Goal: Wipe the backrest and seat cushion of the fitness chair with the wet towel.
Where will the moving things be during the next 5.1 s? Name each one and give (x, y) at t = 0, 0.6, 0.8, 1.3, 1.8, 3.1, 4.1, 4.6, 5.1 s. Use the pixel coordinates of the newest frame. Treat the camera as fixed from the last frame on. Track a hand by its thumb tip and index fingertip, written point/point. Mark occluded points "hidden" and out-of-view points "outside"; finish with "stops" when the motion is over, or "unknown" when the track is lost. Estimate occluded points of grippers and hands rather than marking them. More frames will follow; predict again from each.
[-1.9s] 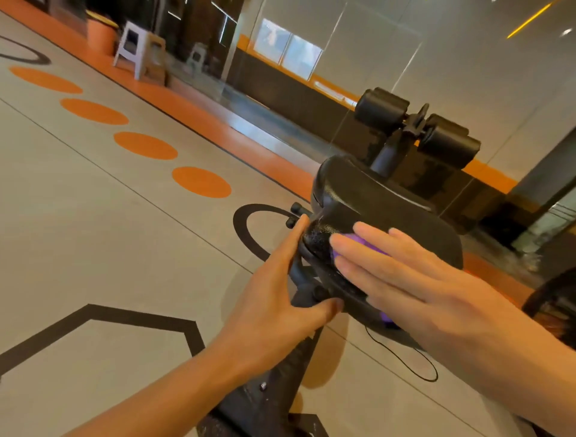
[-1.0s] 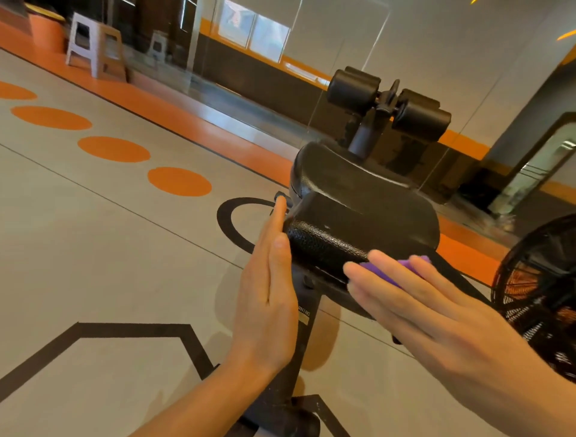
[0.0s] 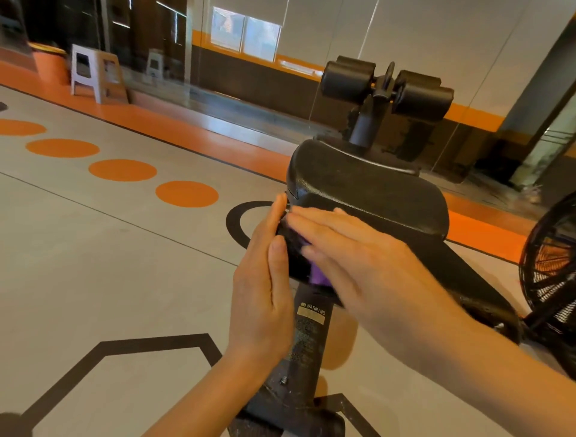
purple towel with black trim: (317, 266) (451, 276) (425, 265) (505, 302) (535, 320) (504, 347) (505, 313) (490, 287) (450, 247)
left hand: (279, 235)/(281, 194) (312, 240)/(312, 187) (315, 240)/(311, 190) (312, 241)/(309, 187) (396, 268)/(396, 212) (518, 277)/(470, 256) (523, 280)/(494, 260) unknown
right hand: (319, 263)/(299, 225) (420, 320)/(392, 256) (424, 315)/(371, 260) (511, 344)/(451, 289) (503, 346)/(456, 291) (506, 330)/(501, 299) (505, 311)/(524, 282) (499, 286)/(499, 260) (466, 246)/(456, 229)

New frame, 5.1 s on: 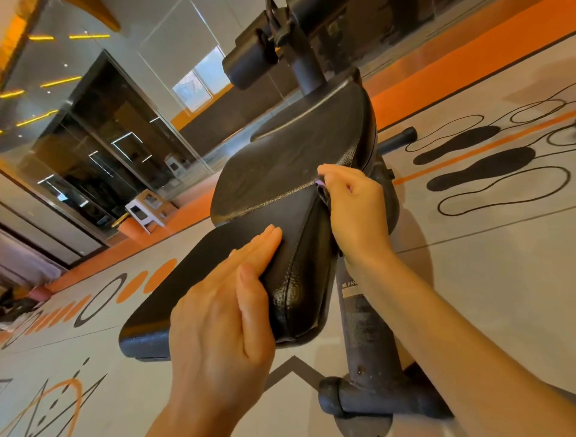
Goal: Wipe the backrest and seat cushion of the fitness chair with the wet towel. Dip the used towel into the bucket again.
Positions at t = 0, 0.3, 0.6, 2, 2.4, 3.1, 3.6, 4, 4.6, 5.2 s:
purple towel with black trim: (322, 189) (315, 213) (298, 342) outside hidden hidden hidden outside outside outside
left hand: (245, 264)/(269, 227) (247, 257)/(275, 224) (243, 254)/(281, 227) outside/(249, 382) unknown
right hand: (335, 176)/(317, 165) (325, 198)/(306, 182) (291, 308)/(277, 264) (184, 379)/(226, 321) unknown

